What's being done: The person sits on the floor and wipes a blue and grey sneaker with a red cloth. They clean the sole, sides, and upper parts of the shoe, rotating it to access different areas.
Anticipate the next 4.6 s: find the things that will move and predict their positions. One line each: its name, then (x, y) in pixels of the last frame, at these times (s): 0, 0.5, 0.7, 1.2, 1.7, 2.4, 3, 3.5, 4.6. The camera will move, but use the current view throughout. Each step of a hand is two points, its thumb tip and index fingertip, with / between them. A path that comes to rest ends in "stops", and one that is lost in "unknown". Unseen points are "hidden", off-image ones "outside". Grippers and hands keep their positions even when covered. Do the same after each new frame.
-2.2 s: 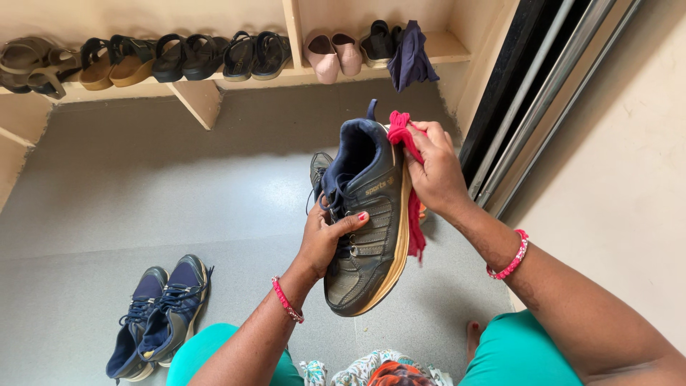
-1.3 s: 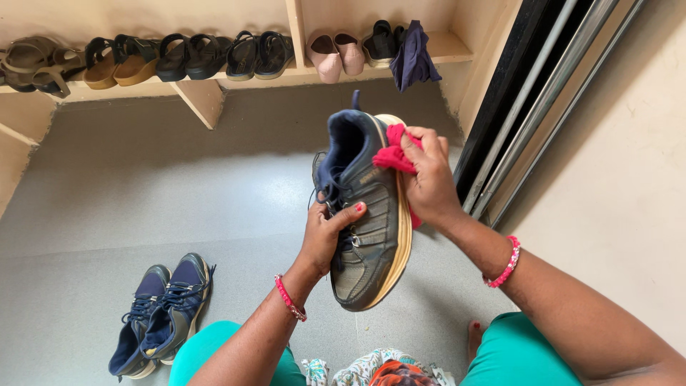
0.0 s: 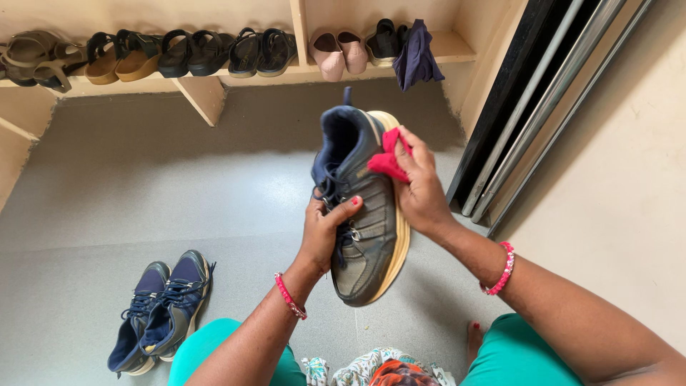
blue and grey sneaker with tan sole: (362, 206) (376, 218) (361, 206) (347, 195) (376, 215) (351, 200) (368, 207) (364, 233) (369, 220)
red cloth: (390, 158) (419, 145) (396, 153) (382, 157) (432, 161) (393, 155) (421, 151) (434, 219) (433, 198)
left hand: (358, 200)/(350, 183) (376, 220)/(364, 186) (356, 200)/(349, 180) (339, 187)/(339, 175) (372, 223)/(367, 185) (352, 198)/(341, 177) (366, 211)/(358, 182) (368, 235)/(362, 197) (365, 223)/(363, 195)
right hand: (390, 168)/(390, 136) (415, 143)/(409, 126) (396, 165)/(394, 137) (384, 174)/(376, 146) (430, 136)/(429, 115) (389, 177)/(386, 160) (421, 146)/(421, 125) (420, 152)/(412, 145) (423, 139)/(424, 126)

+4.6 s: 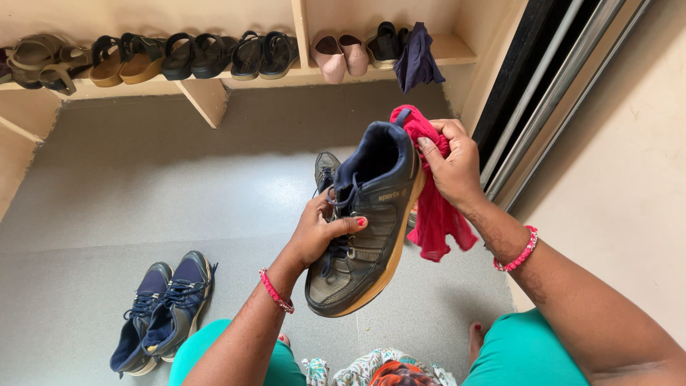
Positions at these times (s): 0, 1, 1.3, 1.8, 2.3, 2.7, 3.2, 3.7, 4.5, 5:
blue and grey sneaker with tan sole: (368, 220) (348, 197) (364, 213) (378, 231) (374, 227) (372, 224) (348, 201) (355, 203) (344, 198) (359, 201)
red cloth: (432, 198) (396, 160) (422, 155) (425, 133) (429, 124) (429, 123) (397, 162) (410, 146) (389, 161) (410, 175)
left hand: (363, 223)/(362, 196) (341, 194)/(338, 176) (360, 219)/(360, 197) (377, 237)/(375, 206) (381, 237)/(370, 191) (376, 233)/(364, 186) (348, 201)/(342, 184) (345, 201)/(350, 191) (340, 195)/(337, 184) (353, 202)/(352, 188)
right hand: (422, 140)/(423, 127) (394, 168)/(391, 155) (418, 140)/(419, 126) (430, 132)/(423, 122) (432, 132)/(431, 130) (427, 140)/(424, 136) (386, 177)/(386, 162) (404, 157)/(401, 142) (381, 182)/(381, 154) (404, 155)/(400, 138)

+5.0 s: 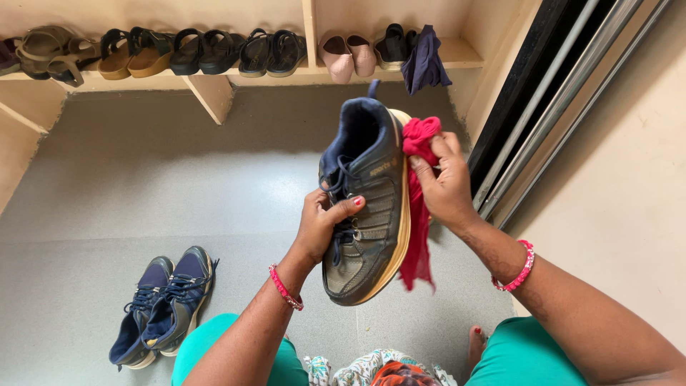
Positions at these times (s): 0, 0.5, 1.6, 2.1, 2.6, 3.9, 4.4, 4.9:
blue and grey sneaker with tan sole: (366, 202) (374, 215) (386, 223) (365, 203) (371, 207) (372, 213) (364, 206) (368, 206)
red cloth: (417, 177) (427, 173) (446, 187) (411, 156) (426, 162) (424, 174) (407, 159) (415, 155)
left hand: (360, 202)/(359, 188) (372, 217)/(370, 198) (385, 232)/(380, 205) (364, 205)/(358, 192) (370, 212)/(367, 195) (370, 215)/(368, 197) (358, 204)/(356, 195) (359, 200)/(361, 195)
right hand: (411, 157)/(409, 139) (422, 149)/(418, 134) (441, 138)/(440, 117) (404, 164)/(409, 137) (423, 152)/(426, 131) (428, 151)/(425, 125) (401, 170)/(402, 143) (410, 158)/(407, 138)

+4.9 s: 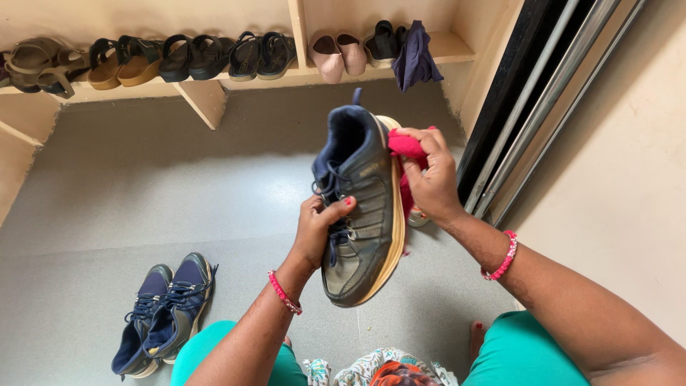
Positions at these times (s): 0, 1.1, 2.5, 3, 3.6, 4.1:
blue and grey sneaker with tan sole: (360, 206) (373, 230) (368, 201) (319, 165) (316, 166) (375, 215)
red cloth: (405, 153) (431, 155) (409, 194) (371, 269) (391, 241) (399, 198)
left hand: (351, 201)/(354, 195) (351, 216)/(369, 218) (338, 190)/(357, 193) (290, 175)/(319, 165) (295, 165)/(289, 154) (368, 203)/(351, 177)
right hand: (400, 156)/(396, 136) (438, 139)/(419, 146) (396, 187)/(373, 199) (361, 224)/(347, 241) (396, 211)/(381, 219) (416, 202)/(416, 175)

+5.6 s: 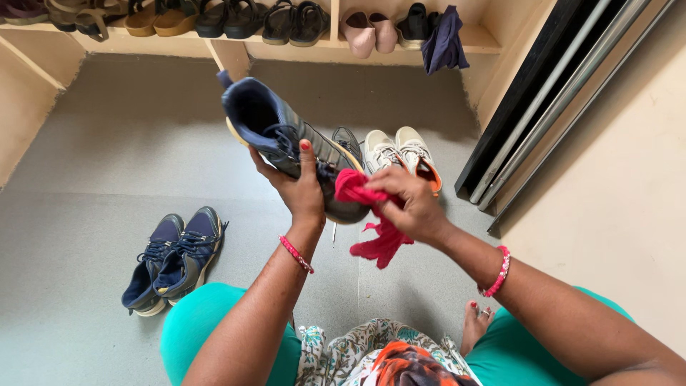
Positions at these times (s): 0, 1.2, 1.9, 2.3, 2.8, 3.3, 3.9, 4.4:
blue and grey sneaker with tan sole: (295, 148) (311, 137) (305, 134) (305, 136) (309, 139) (312, 138) (311, 136) (320, 146)
red cloth: (370, 209) (373, 201) (373, 214) (366, 193) (363, 194) (365, 193) (367, 191) (372, 186)
left hand: (307, 144)/(252, 143) (333, 138)/(279, 135) (334, 140)/(273, 136) (338, 144)/(277, 139) (342, 147)/(284, 144) (346, 149)/(288, 143) stops
right hand: (379, 199)/(367, 189) (379, 187)/(375, 164) (383, 195)/(374, 174) (368, 200)/(362, 190) (354, 215)/(351, 207) (357, 219)/(352, 213) (362, 206)/(352, 192) (384, 187)/(371, 171)

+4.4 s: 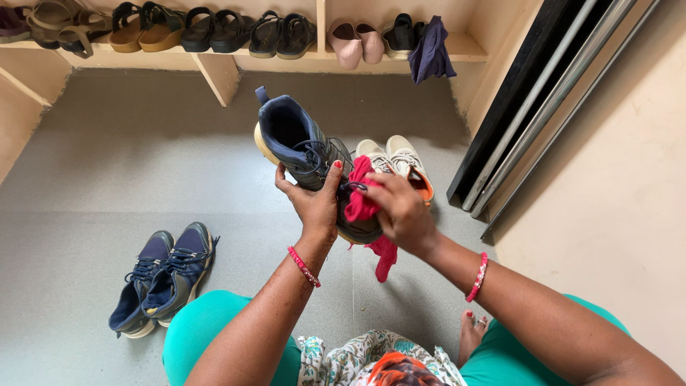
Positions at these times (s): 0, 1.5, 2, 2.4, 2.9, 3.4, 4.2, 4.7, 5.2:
blue and grey sneaker with tan sole: (313, 163) (288, 160) (289, 160) (298, 141) (325, 146) (374, 186) (333, 156) (382, 197) (376, 187)
red cloth: (364, 202) (362, 222) (358, 218) (380, 183) (372, 193) (417, 155) (353, 163) (430, 163) (416, 149)
left hand: (337, 166)/(286, 160) (316, 164)/(260, 163) (279, 147)/(269, 171) (294, 130)/(318, 129) (330, 132)/(309, 142) (376, 176)/(369, 151) (325, 141)/(325, 133) (375, 184)/(389, 192) (371, 169)/(376, 160)
right hand: (376, 203)/(364, 188) (373, 239)/(358, 218) (342, 244)/(344, 220) (369, 184)/(369, 149) (383, 139)/(370, 123) (413, 127)/(422, 113) (366, 170)/(362, 142) (424, 124)/(422, 107) (411, 132)/(410, 115)

